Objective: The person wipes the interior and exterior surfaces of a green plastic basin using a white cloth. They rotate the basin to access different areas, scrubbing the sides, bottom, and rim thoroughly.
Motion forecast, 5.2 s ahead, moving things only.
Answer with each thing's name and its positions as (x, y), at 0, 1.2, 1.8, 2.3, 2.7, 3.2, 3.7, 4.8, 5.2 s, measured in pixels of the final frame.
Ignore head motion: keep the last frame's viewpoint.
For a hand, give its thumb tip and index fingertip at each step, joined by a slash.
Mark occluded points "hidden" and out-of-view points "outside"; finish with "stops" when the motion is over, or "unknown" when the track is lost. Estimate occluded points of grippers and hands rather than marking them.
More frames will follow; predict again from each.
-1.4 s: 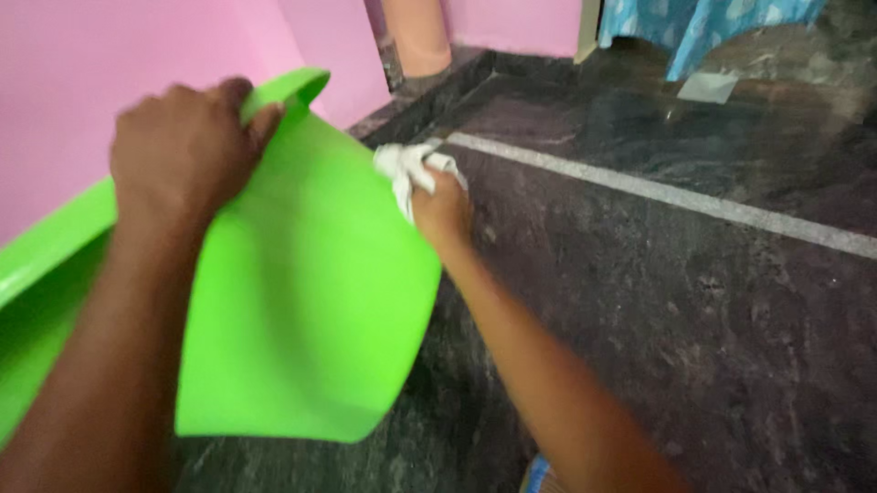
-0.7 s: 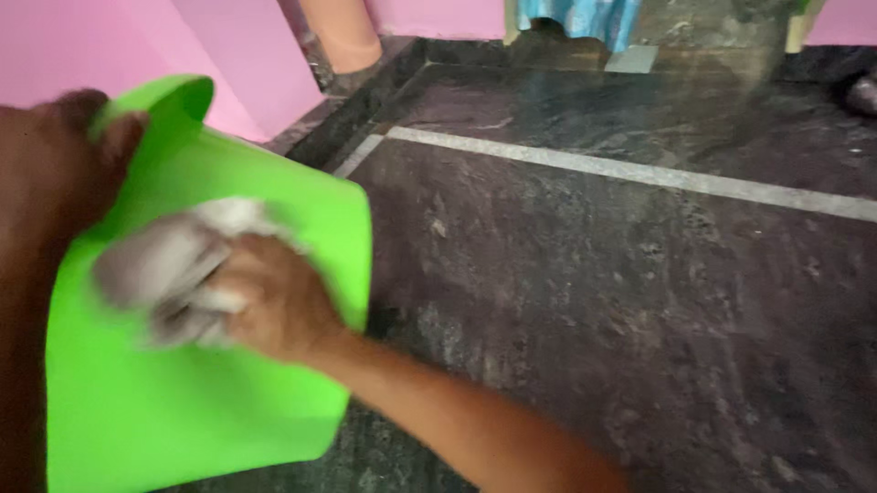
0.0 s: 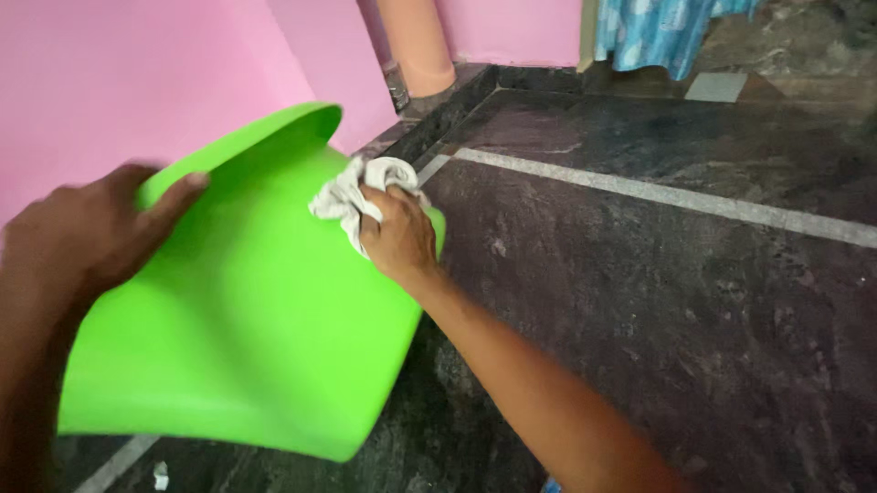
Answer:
green plastic basin: (240, 301) (244, 332) (276, 321) (278, 316) (285, 308) (266, 306) (252, 302) (273, 297) (274, 298)
white cloth: (356, 194) (381, 157) (387, 150) (380, 152) (242, 274) (294, 196) (244, 245) (307, 205) (297, 230)
left hand: (198, 193)/(148, 164) (327, 198)/(314, 158) (331, 174)/(317, 160) (322, 167)/(310, 161) (314, 160)/(313, 136) (257, 177)/(242, 172) (262, 167)/(262, 148) (301, 169)/(270, 148) (307, 194)/(263, 157)
right hand: (367, 213)/(361, 186) (331, 194)/(345, 182) (347, 138)/(346, 150) (334, 148)/(344, 158) (241, 277)/(237, 248) (262, 241)/(265, 214) (225, 275)/(222, 257) (332, 216)/(323, 193) (312, 260)/(309, 236)

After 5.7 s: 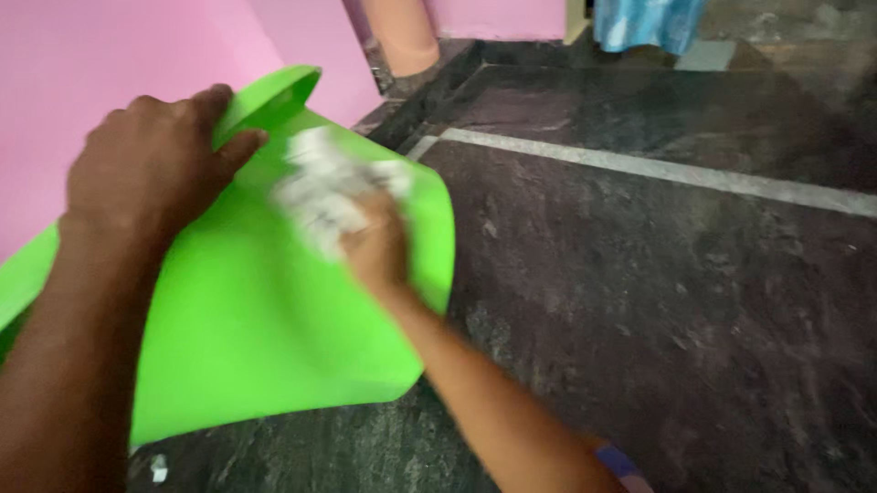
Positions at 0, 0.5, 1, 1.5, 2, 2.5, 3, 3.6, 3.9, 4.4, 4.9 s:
green plastic basin: (240, 274) (251, 261) (224, 286) (228, 282) (270, 291) (253, 290) (258, 291) (283, 278) (289, 284) (246, 297) (223, 309)
white cloth: (329, 189) (351, 215) (285, 183) (283, 173) (222, 227) (319, 233) (337, 217) (385, 167) (278, 218) (267, 248) (151, 295)
left hand: (262, 143)/(226, 108) (246, 130)/(229, 97) (245, 146)/(199, 143) (195, 159)/(165, 133) (168, 219)/(124, 183) (182, 167)/(132, 140) (227, 192)/(157, 122) (215, 188)/(190, 146) (212, 197)/(196, 157) (169, 266)/(94, 202) (117, 259)/(83, 251)
right hand: (349, 231)/(340, 188) (363, 243)/(357, 223) (267, 236)/(260, 211) (283, 207)/(290, 177) (229, 270)/(212, 238) (330, 280)/(326, 251) (335, 250)/(336, 217) (364, 203)/(380, 184) (320, 254)/(308, 226) (296, 278)/(282, 249) (170, 355)/(150, 332)

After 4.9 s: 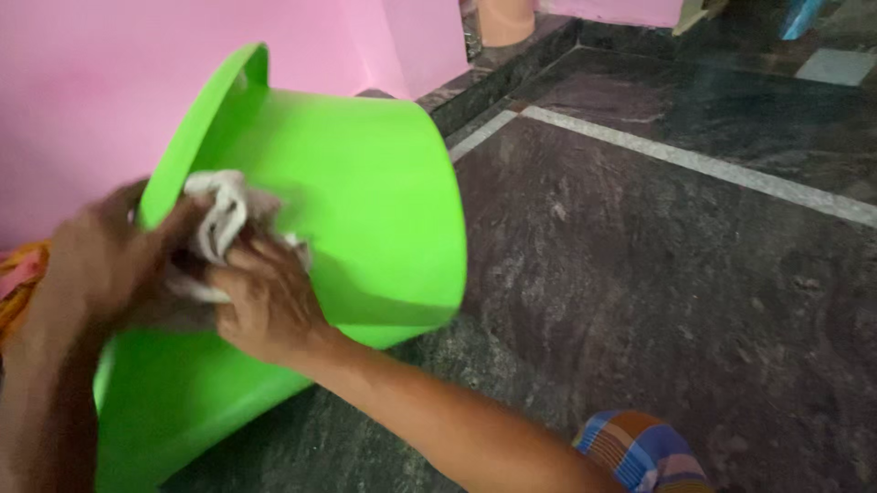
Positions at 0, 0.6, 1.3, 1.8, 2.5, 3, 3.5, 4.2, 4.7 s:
green plastic basin: (281, 260) (277, 252) (268, 257) (268, 255) (260, 246) (254, 247) (253, 248) (262, 263) (229, 274)
white cloth: (219, 240) (248, 178) (264, 194) (223, 209) (203, 259) (196, 242) (254, 224) (223, 241) (242, 211)
left hand: (199, 201)/(166, 193) (184, 143)/(155, 125) (169, 167)/(144, 141) (170, 170)/(145, 144) (158, 235)/(128, 250) (159, 196)/(128, 229) (152, 181)/(115, 210) (168, 187)/(132, 202) (123, 119)/(94, 171)
right hand: (230, 297)/(216, 274) (293, 240)/(281, 213) (306, 227)/(296, 204) (250, 260)/(221, 233) (224, 300)/(216, 293) (219, 293)/(198, 277) (259, 264)/(235, 251) (234, 268)/(218, 272) (287, 243)/(272, 213)

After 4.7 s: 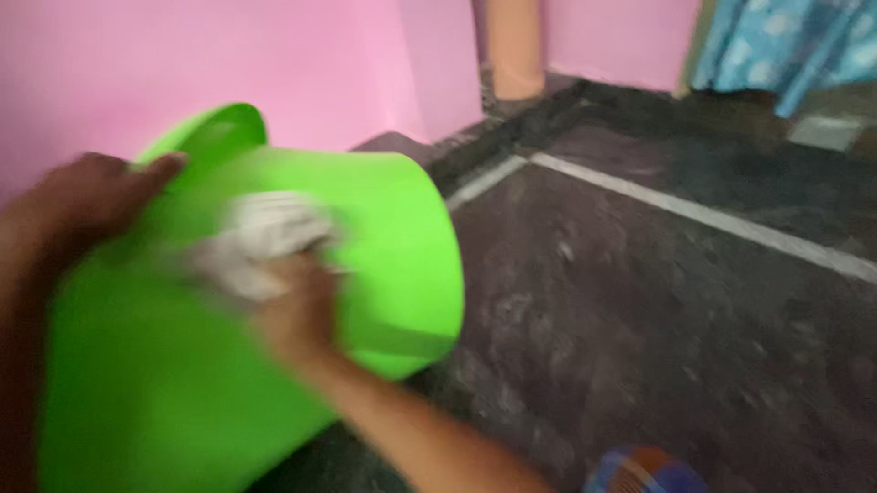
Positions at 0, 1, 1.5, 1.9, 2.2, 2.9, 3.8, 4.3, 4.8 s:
green plastic basin: (240, 301) (247, 283) (231, 287) (217, 292) (204, 309) (206, 306) (207, 298) (257, 277) (224, 293)
white cloth: (260, 244) (381, 221) (304, 222) (168, 292) (365, 209) (120, 253) (159, 163) (167, 214) (71, 330)
left hand: (165, 159)/(129, 201) (178, 168)/(140, 203) (114, 295)/(53, 252) (95, 225)/(73, 208) (89, 184)/(52, 183) (84, 170)/(67, 159) (26, 293)/(22, 242) (56, 308)/(46, 259) (10, 328)/outside
right hand: (298, 275)/(287, 247) (365, 246)/(365, 224) (303, 257)/(298, 227) (223, 312)/(208, 288) (364, 236)/(366, 213) (168, 305)/(167, 275) (111, 203)/(134, 169) (118, 243)/(119, 218) (75, 360)/(52, 305)

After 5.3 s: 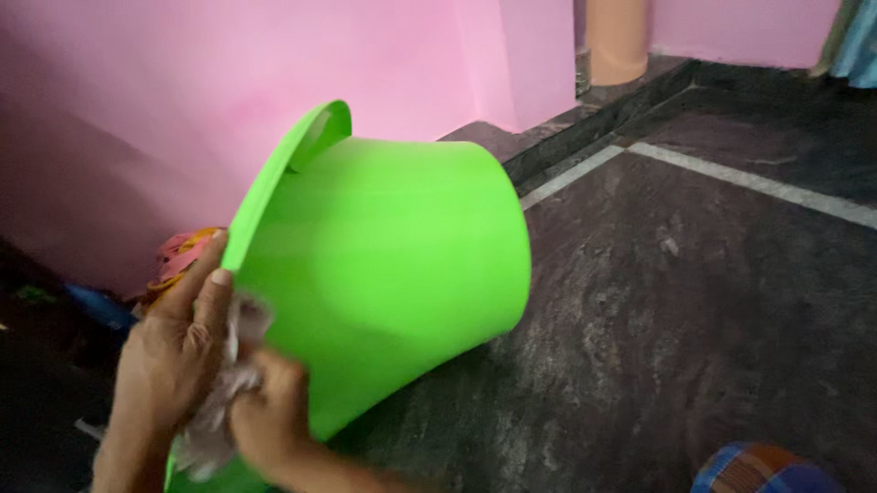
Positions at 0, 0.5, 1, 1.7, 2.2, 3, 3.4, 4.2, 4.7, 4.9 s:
green plastic basin: (356, 274) (354, 265) (360, 254) (333, 253) (334, 247) (333, 250) (334, 245) (331, 241) (336, 248) (328, 241)
white cloth: (230, 377) (227, 374) (233, 360) (216, 304) (215, 341) (212, 290) (224, 188) (220, 300) (234, 229) (220, 385)
left hand: (219, 267)/(215, 229) (222, 260)/(214, 223) (236, 251)/(231, 214) (184, 301)/(182, 284) (183, 241)/(207, 271) (166, 304)/(174, 264) (176, 308)/(190, 283) (181, 268)/(203, 243) (184, 268)/(209, 248) (188, 253)/(216, 242)
right hand: (241, 385)/(211, 346) (246, 386)/(218, 347) (239, 367)/(225, 307) (225, 304)/(214, 271) (209, 343)/(203, 325) (220, 321)/(200, 306) (231, 198)/(223, 197) (246, 279)/(235, 288) (246, 219)/(235, 218) (231, 367)/(217, 345)

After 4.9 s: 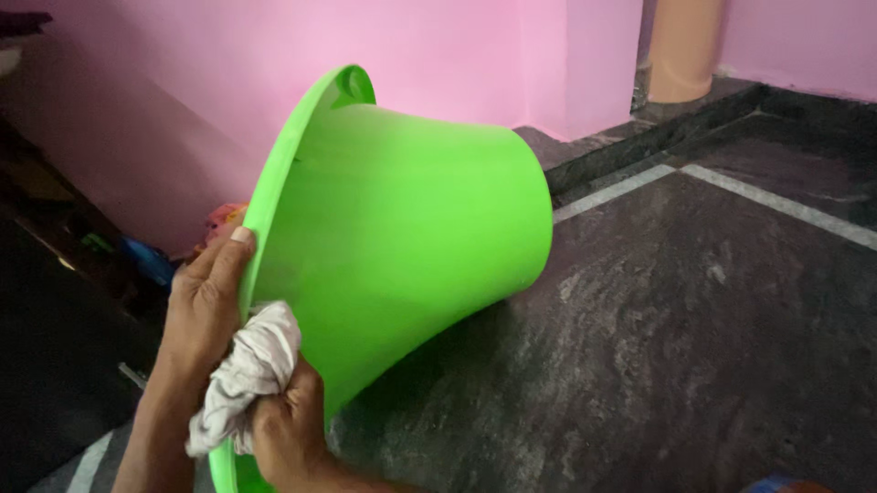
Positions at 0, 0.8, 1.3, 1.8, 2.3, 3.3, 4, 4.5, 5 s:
green plastic basin: (370, 246) (367, 256) (305, 247) (403, 207) (347, 184) (399, 125) (425, 145) (399, 120) (436, 103)
white cloth: (251, 373) (231, 352) (320, 38) outside outside outside outside outside outside
left hand: (241, 240)/(265, 234) (203, 411)/(212, 392) (174, 82)/(203, 99) (304, 12)/(305, 30) outside outside outside outside outside
right hand: (263, 356)/(253, 333) (255, 357)/(229, 335) outside outside outside outside outside outside outside

